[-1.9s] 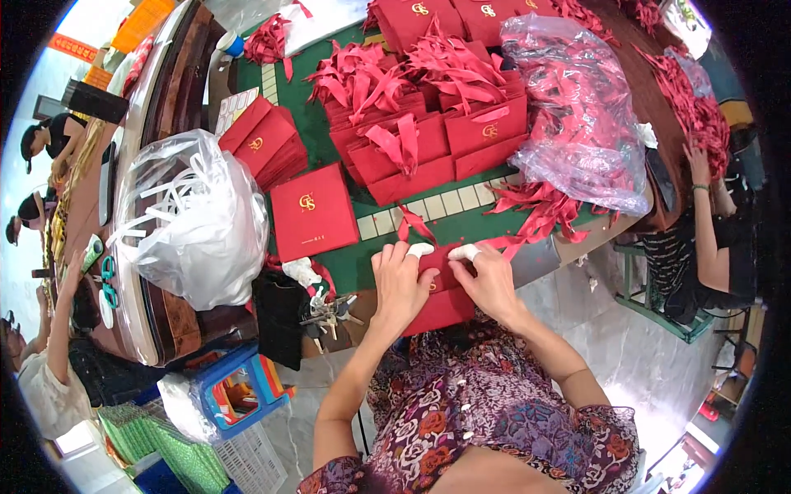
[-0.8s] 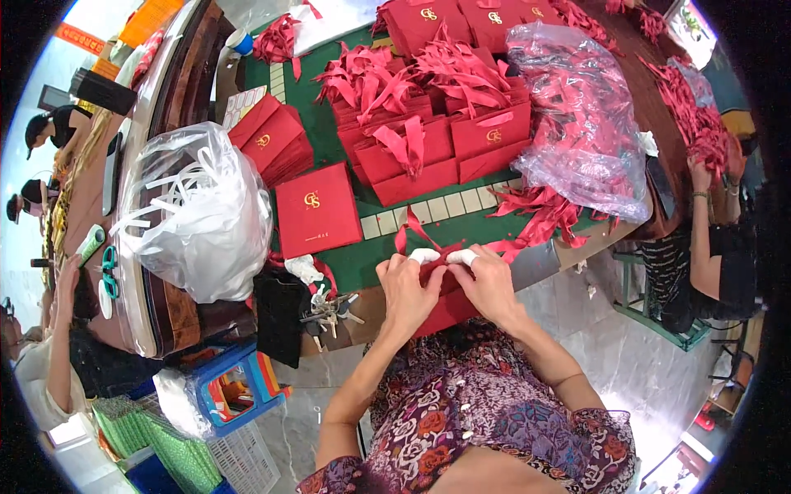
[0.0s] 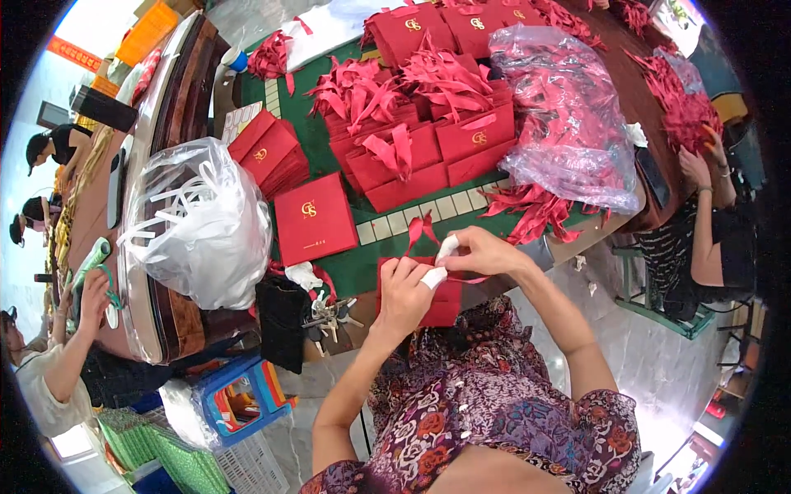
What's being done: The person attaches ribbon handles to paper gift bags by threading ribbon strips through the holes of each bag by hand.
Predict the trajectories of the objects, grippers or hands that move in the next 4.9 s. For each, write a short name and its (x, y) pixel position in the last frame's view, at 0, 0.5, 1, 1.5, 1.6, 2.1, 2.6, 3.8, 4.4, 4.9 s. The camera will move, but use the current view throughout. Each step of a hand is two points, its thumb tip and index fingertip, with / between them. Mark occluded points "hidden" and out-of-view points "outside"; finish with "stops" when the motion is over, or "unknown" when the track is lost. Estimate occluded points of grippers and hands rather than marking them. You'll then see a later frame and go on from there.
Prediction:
red paper gift bag: (426, 293) (415, 296) (397, 290) (397, 290) (397, 290) (404, 294) (407, 298) (413, 298) (421, 287) (423, 286)
red ribbon strip: (467, 279) (437, 262) (428, 267) (401, 268) (401, 270) (411, 270) (394, 277) stops
left hand: (440, 281)/(441, 274) (417, 268)/(408, 262) (453, 288)/(446, 274) (409, 278)/(423, 276) (416, 278)/(431, 276) (371, 281)/(362, 266) (378, 285)/(377, 276) (386, 286)/(388, 279) (392, 284)/(389, 276) (393, 283)/(387, 272)
right hand: (441, 268)/(439, 264) (473, 251)/(473, 240) (428, 252)/(429, 245) (426, 301)/(417, 289) (426, 304)/(418, 294) (412, 290)/(407, 281) (400, 279)/(401, 272) (406, 287)/(409, 281) (403, 287)/(407, 281) (403, 284)/(405, 272)

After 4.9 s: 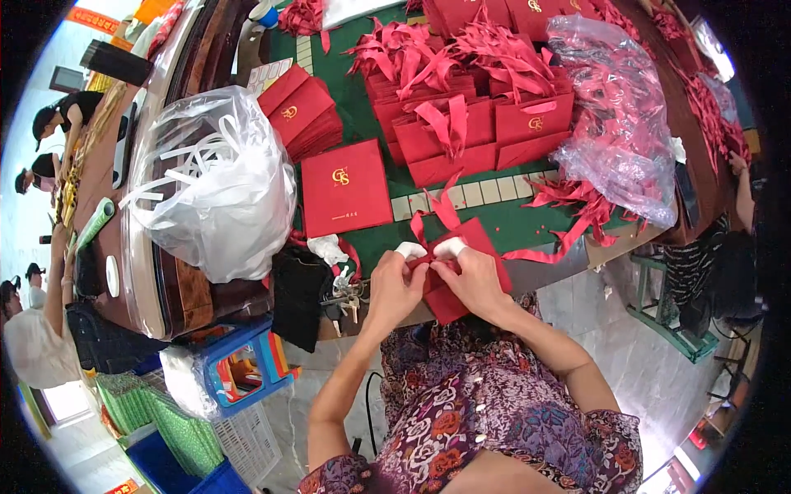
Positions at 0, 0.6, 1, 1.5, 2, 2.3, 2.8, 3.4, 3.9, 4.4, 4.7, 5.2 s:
red paper gift bag: (455, 272) (469, 285) (467, 287) (469, 288) (467, 291) (468, 290) (466, 289) (474, 272) (459, 290) (475, 302) (472, 269) (452, 168)
red ribbon strip: (430, 261) (469, 279) (467, 286) (472, 287) (467, 281) (471, 273) (466, 274) (477, 259) (460, 250) (472, 220) (464, 169) (433, 101)
left hand: (424, 265)/(419, 253) (444, 270)/(437, 257) (451, 275)/(444, 263) (455, 275)/(450, 264) (446, 263)/(440, 252) (463, 245)/(450, 230) (460, 227)/(456, 219) (446, 256)/(434, 226) (440, 282)/(427, 246) (455, 288)/(446, 249) (450, 256)/(445, 227) (431, 169)/(408, 156)
right hand: (436, 267)/(439, 255) (451, 246)/(452, 239) (456, 264)/(458, 259) (454, 262)/(452, 256) (462, 211)/(465, 209) (473, 211)/(484, 209) (474, 220)/(468, 209) (483, 203)/(477, 201) (493, 181)/(496, 169) (458, 229)/(446, 230) (449, 173)/(449, 182) (470, 169)/(479, 142)

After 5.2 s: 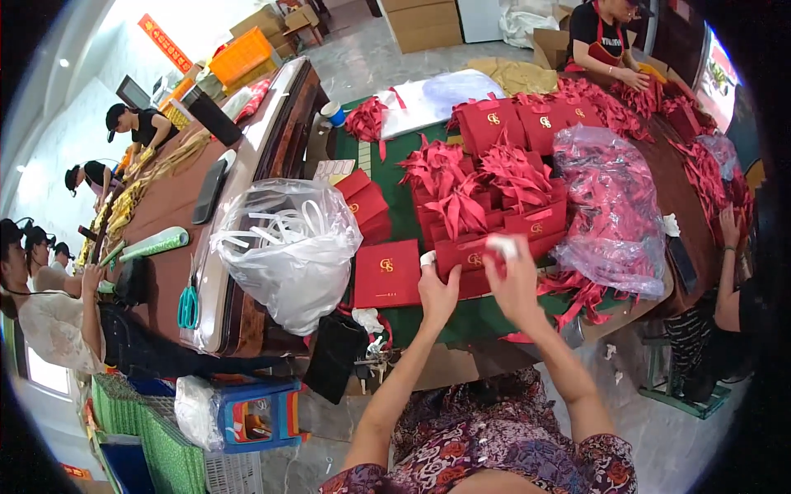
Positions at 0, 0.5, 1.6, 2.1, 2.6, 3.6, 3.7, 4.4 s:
red paper gift bag: (387, 274) (390, 272) (433, 354) (456, 348) (465, 351) (468, 356) stops
red ribbon strip: hidden hidden (542, 314) (528, 306) (536, 322) (535, 317) (535, 315) (549, 313)
left hand: (456, 265)/(439, 253) (408, 294)/(385, 263) (447, 392)/(462, 381) (458, 344)/(448, 321) (464, 338)/(457, 320) (467, 336)/(460, 326) (468, 337)/(461, 327) (470, 354)/(474, 348)
right hand: (484, 264)/(491, 243) (477, 294)/(474, 277) (492, 318)/(494, 315) (478, 312)/(480, 306) (474, 329)/(476, 323) (478, 335)/(477, 327) (481, 332)/(479, 323) (486, 343)/(484, 336)

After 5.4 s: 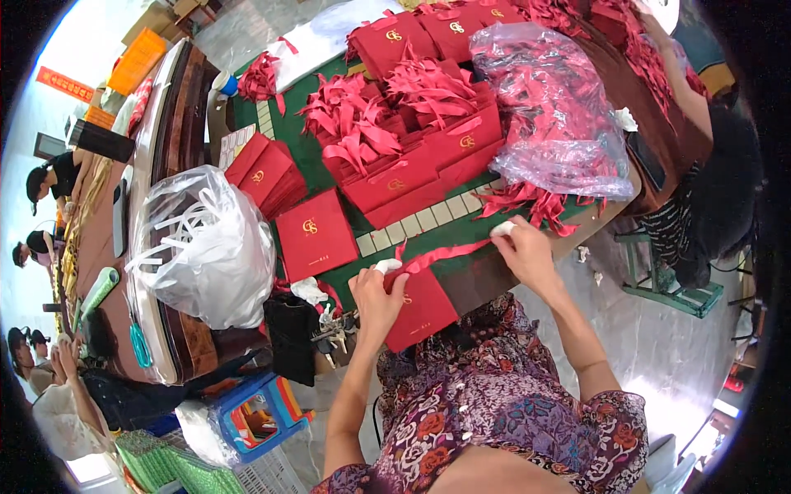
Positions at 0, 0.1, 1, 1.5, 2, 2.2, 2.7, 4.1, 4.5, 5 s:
red paper gift bag: (414, 306) (415, 306) (412, 304) (432, 307) (432, 314) (433, 318) (442, 312) (433, 307) stops
red ribbon strip: (440, 254) (444, 253) (432, 263) (460, 263) (457, 264) (455, 265) (457, 263) (438, 303) stops
left hand: (407, 275)/(398, 266) (404, 276)/(396, 264) (380, 302)/(368, 283) (401, 298)/(396, 282) (398, 293)/(398, 286) (400, 293)/(404, 291) (405, 295)/(406, 289) (415, 295)/(408, 286) (399, 274)/(388, 267) (407, 264)/(396, 256)
right hand: (495, 242)/(498, 236) (502, 239)/(506, 235) (420, 298)/(425, 289) (426, 288)/(424, 280) (423, 297)/(424, 288) (425, 296)/(426, 289) (419, 302)/(422, 293) (411, 269)/(415, 269) (413, 257)/(422, 249) (417, 254)/(415, 249)

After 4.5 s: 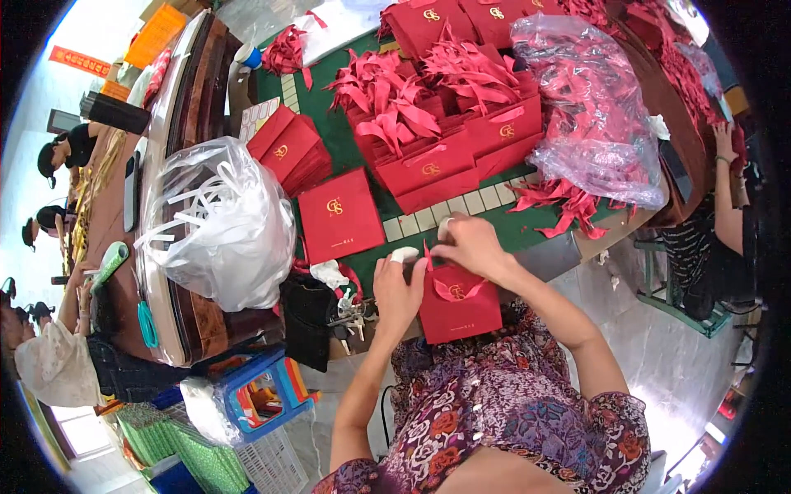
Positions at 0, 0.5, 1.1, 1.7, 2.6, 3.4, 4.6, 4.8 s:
red paper gift bag: (457, 303) (457, 302) (455, 293) (460, 293) (447, 279) (460, 290) (454, 305) (454, 304)
red ribbon strip: (455, 293) (456, 293) (456, 286) (478, 210) (444, 218) (449, 222) (447, 241) (449, 243)
red ribbon strip: hidden hidden hidden hidden (537, 203) (522, 229) (526, 226) (484, 278)
left hand: (423, 264)/(412, 255) (431, 254)/(421, 244) (433, 253)/(414, 236) (432, 310)/(422, 275) (481, 303)/(467, 265) (453, 273)/(452, 253) (463, 288)/(460, 279) (464, 290)/(463, 282)
right hand: (438, 246)/(447, 238) (443, 243)/(441, 238) (445, 237)/(443, 234) (483, 186)/(479, 182) (508, 233)/(510, 226) (468, 266)/(473, 261) (468, 274)/(462, 267) (465, 279)/(459, 275)

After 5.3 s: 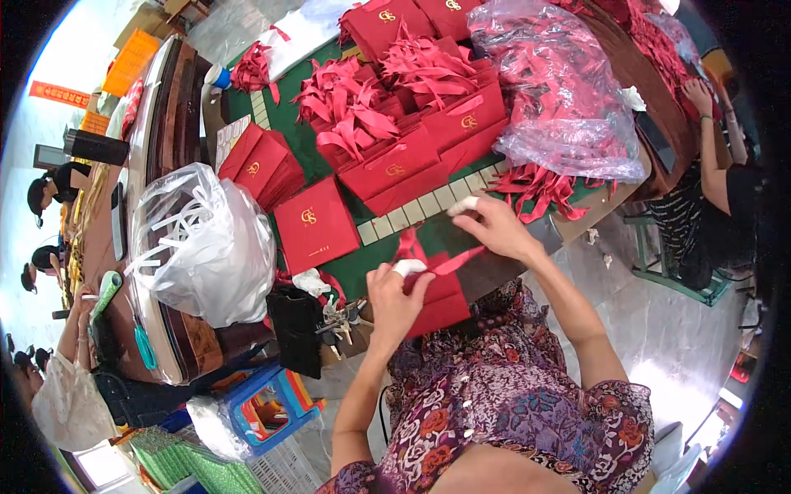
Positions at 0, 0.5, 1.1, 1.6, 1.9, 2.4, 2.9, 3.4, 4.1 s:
red paper gift bag: (430, 298) (411, 289) (412, 289) (403, 290) (407, 293) (413, 294) (417, 296) (420, 291) (434, 278)
red ribbon strip: (455, 262) (451, 264) (423, 276) (426, 291) (427, 282) (410, 277) (405, 279) (399, 274) (406, 274)
left hand: (433, 276)/(421, 268) (452, 283)/(437, 249) (427, 286)/(413, 261) (433, 290)/(441, 285) (385, 283)/(374, 266) (387, 284)/(381, 270) (385, 278)/(386, 272) (388, 276)/(389, 269) (396, 275)/(395, 266)
right hand: (459, 226)/(458, 218) (461, 273)/(461, 264) (435, 277)/(437, 268) (436, 294)/(428, 285) (444, 286)/(441, 282) (409, 277)/(409, 269) stops

